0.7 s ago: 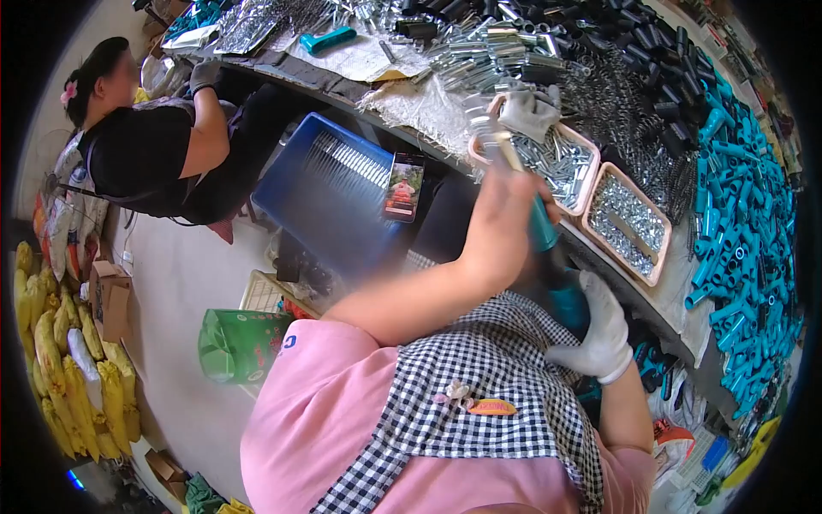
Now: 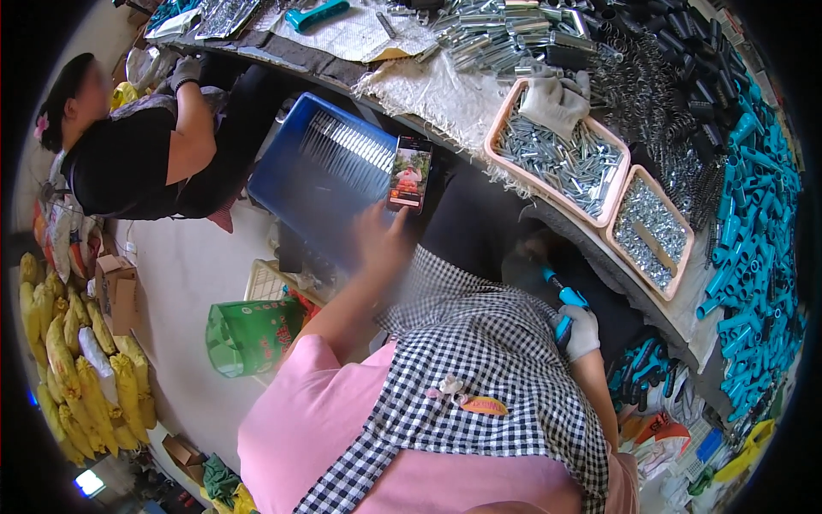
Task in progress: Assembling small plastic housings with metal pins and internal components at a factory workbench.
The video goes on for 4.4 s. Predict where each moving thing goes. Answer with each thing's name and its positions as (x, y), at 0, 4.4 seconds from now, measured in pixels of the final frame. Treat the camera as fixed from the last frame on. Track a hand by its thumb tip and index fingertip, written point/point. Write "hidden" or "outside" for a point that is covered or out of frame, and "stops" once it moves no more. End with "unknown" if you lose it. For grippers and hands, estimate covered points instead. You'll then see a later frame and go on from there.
right hand: (565, 308)/(563, 310) (547, 292)/(546, 295)

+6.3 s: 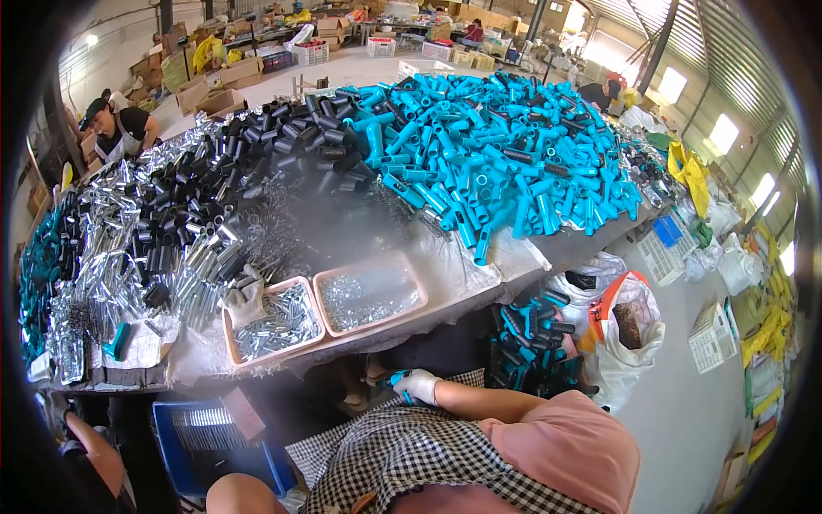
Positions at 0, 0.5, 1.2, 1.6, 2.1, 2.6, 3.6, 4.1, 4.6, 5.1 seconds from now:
teal and black pistol-grip tool: (399, 382) (401, 381) (408, 374) (404, 373) (405, 375) (406, 374) (392, 379) (383, 381) (381, 393) (428, 394)
right hand: (393, 388)/(396, 391) (394, 389)/(398, 392) (403, 373)/(403, 375) (398, 375)/(398, 375) (401, 378)/(401, 378) (400, 376)/(400, 378) (363, 373)/(362, 371) (425, 384)/(399, 379) (420, 413)/(394, 401) (459, 424)/(442, 400)

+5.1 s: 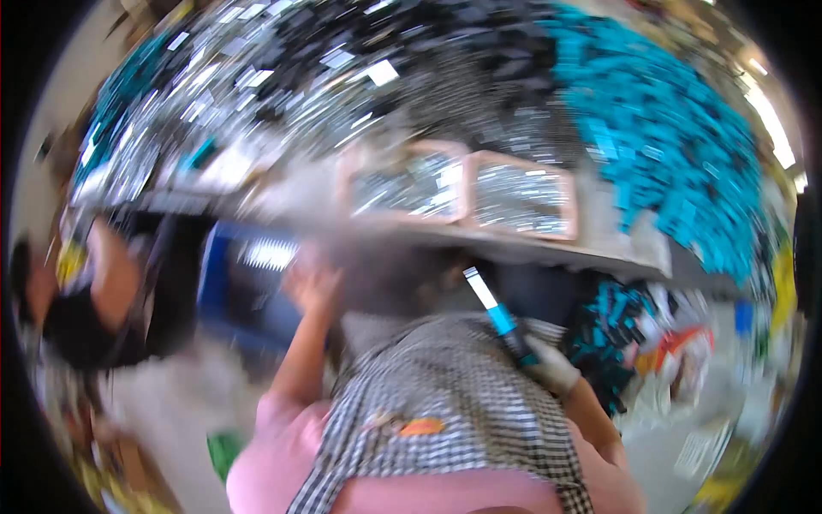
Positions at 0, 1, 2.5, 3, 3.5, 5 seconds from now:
teal and black pistol-grip tool: (506, 328) (672, 406) hidden hidden hidden hidden
slotted silver metal tube: hidden hidden hidden hidden (365, 82) (434, 306)
left hand: (337, 275)/(316, 259) (472, 243)/(474, 221) (482, 263)/(488, 244) (413, 188)/(405, 167) (306, 163)/(289, 156) (338, 290)/(307, 268)
right hand: (518, 372)/(515, 341) (670, 424)/(674, 411) (612, 413)/(614, 414) (602, 271)/(602, 266) (378, 104)/(371, 92) (423, 319)/(419, 298)

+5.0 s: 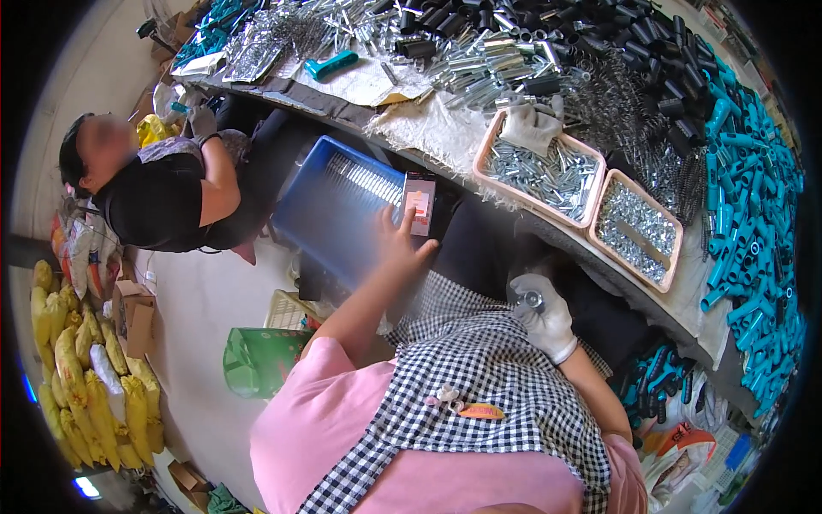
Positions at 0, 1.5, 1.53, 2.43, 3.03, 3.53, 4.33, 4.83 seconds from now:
slotted silver metal tube: (529, 301) (628, 333) (631, 332) (611, 291) (596, 303) (595, 307) (596, 328) (569, 325)
coil spring: hidden hidden hidden (556, 260) (558, 283) (573, 296) (568, 309) (548, 315)
left hand: (436, 241)/(413, 207) (631, 164)/(610, 150) (630, 156)/(608, 144) (535, 264)/(542, 245) (547, 291)/(555, 271) (561, 304)/(570, 286) (553, 310)/(567, 294) (532, 325)/(548, 302)
right hand: (516, 310)/(517, 286) (636, 351)/(624, 337) (638, 350)/(627, 335) (615, 309)/(624, 294) (591, 312)/(600, 292) (582, 323)/(599, 289) (585, 338)/(608, 301) (568, 343)/(569, 310)

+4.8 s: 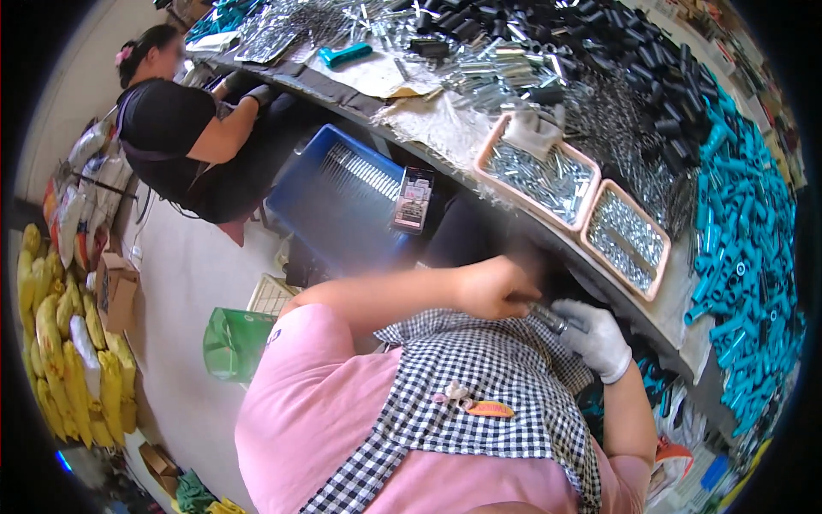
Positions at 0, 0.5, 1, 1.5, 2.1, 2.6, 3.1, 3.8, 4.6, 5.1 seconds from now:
slotted silver metal tube: (555, 320) (560, 273) (540, 275) (527, 280) (517, 270) (530, 279) (526, 248) (571, 275) (595, 292) (573, 281)
thin metal plunger rod: hidden hidden hidden hidden hidden hidden (489, 231) (544, 264) (570, 278) (549, 260)
left hand: (519, 318)/(535, 296) (387, 193)/(377, 190) (408, 214)/(401, 208) (408, 212)/(405, 206) (394, 190)/(398, 190) (338, 181)/(338, 183) (487, 226)/(486, 225) (545, 263)/(545, 255) (568, 275)/(571, 260) (555, 251)/(556, 235)
right hand: (553, 337)/(555, 306) (562, 292)/(561, 280) (542, 297)/(544, 287) (530, 298)/(532, 291) (517, 288)/(521, 279) (528, 294)/(526, 285) (521, 270)/(517, 258) (559, 297)/(562, 282) (579, 318)/(580, 304) (578, 300)/(569, 291)

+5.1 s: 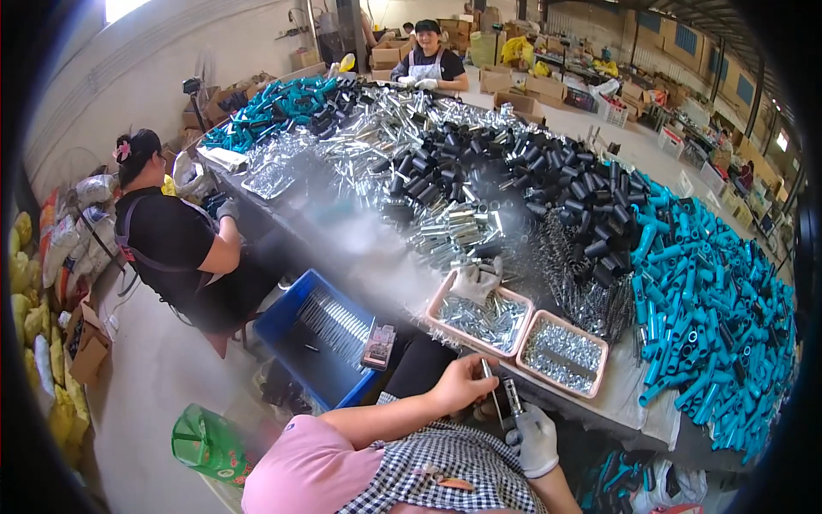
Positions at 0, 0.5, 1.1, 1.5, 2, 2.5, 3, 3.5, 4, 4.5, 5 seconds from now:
slotted silver metal tube: (515, 402) (519, 415) (519, 414) (526, 420) (524, 411) (526, 420) (528, 416) (531, 417) (525, 418) (528, 416) (563, 440)
thin metal plunger rod: (492, 388) (462, 357) (489, 382) (492, 385) (493, 378) (496, 388) (497, 384) (502, 384) (499, 390) (505, 393) (551, 416)
left hand: (496, 381)/(497, 368) (453, 340)/(452, 339) (481, 362)/(484, 370) (483, 363)/(489, 373) (482, 358)/(486, 366) (488, 365)/(492, 375) (489, 360)/(494, 370) (493, 361)/(498, 371) (496, 374)/(500, 383) (510, 388)/(512, 393) (554, 402)/(543, 409)
right hand: (520, 416)/(513, 411) (517, 431)/(529, 419) (520, 429)/(532, 419) (527, 433)/(540, 421) (526, 427)/(538, 417) (528, 431)/(540, 425) (531, 432)/(543, 424) (533, 434)/(546, 426) (528, 433)/(541, 424) (531, 431)/(543, 424) (551, 447)/(570, 438)

